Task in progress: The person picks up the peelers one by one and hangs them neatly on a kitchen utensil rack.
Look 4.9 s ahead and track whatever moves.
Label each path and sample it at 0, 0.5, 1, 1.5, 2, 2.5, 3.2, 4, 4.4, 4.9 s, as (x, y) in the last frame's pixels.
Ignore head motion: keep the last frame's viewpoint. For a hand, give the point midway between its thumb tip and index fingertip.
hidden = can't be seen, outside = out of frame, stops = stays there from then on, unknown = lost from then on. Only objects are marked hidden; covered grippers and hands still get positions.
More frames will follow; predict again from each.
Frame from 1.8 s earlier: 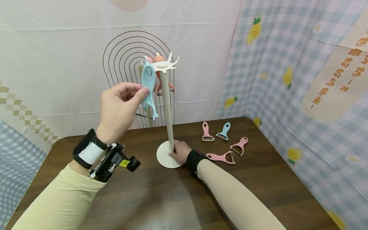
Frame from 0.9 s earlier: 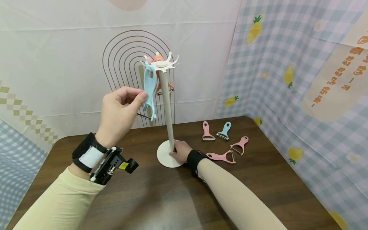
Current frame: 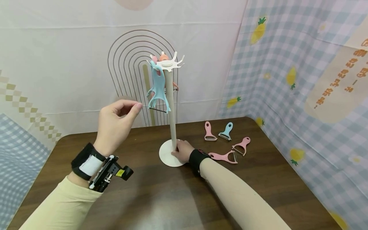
pink peeler: (209, 132) (209, 132) (209, 132) (209, 132) (210, 127) (202, 130) (201, 132) (202, 133) (204, 131) (196, 94)
left hand: (143, 106) (148, 126) (161, 141) (180, 149) (181, 149) stops
right hand: (173, 149) (176, 150) (192, 144) (205, 136) (205, 139) (208, 139) (207, 137) (209, 137) (211, 135) (197, 98)

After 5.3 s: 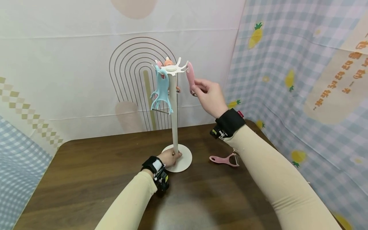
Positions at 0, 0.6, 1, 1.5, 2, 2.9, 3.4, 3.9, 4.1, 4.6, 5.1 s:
pink peeler: (191, 79) (185, 71) (183, 72) (181, 79) (180, 80) (183, 81) stops
light blue peeler: (224, 133) (224, 133) (224, 133) (224, 133) (224, 133) (224, 133) (224, 133) (222, 128) (215, 128) (212, 130) (210, 133)
right hand: (193, 85) (187, 77) (185, 78) (183, 85) (183, 86) (220, 117) (223, 128) (221, 133) (221, 137) stops

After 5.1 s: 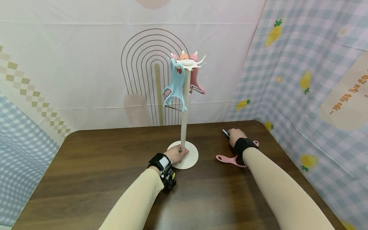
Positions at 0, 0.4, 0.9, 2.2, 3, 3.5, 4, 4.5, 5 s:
light blue peeler: (226, 133) (225, 133) (218, 114) (215, 73) (211, 67) (209, 66) (207, 67) (203, 74) (199, 74)
right hand: (230, 136) (229, 134) (219, 115) (216, 77) (212, 71) (210, 72) (208, 73) (204, 78) (200, 79)

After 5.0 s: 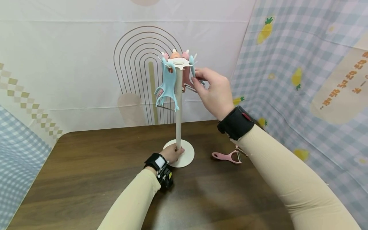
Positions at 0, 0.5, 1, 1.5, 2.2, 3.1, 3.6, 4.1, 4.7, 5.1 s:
light blue peeler: (193, 72) (193, 74) (193, 81) stops
pink peeler: (227, 157) (227, 157) (227, 157) (227, 157) (226, 157) (226, 157) (221, 134) (225, 88) (197, 87) (191, 88)
right hand: (193, 77) (196, 80) (208, 113) (218, 149) (226, 157) (226, 157) (220, 134) (225, 89) (200, 86) (193, 88)

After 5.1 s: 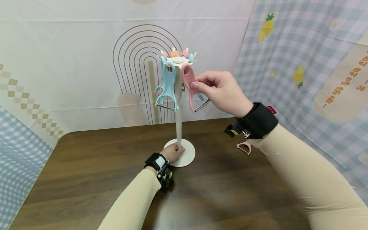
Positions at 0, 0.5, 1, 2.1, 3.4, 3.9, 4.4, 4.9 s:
pink peeler: (191, 87) (188, 87) (184, 88) stops
right hand: (193, 87) (190, 88) (186, 92) (221, 93) (246, 141) (246, 141) (246, 140) (251, 140)

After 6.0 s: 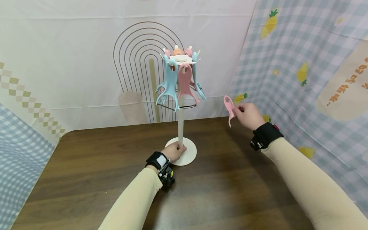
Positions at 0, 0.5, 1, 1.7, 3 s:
pink peeler: (231, 111) (223, 90) (213, 80) (208, 81) (200, 84)
right hand: (235, 110) (222, 89) (212, 80) (206, 81) (201, 86)

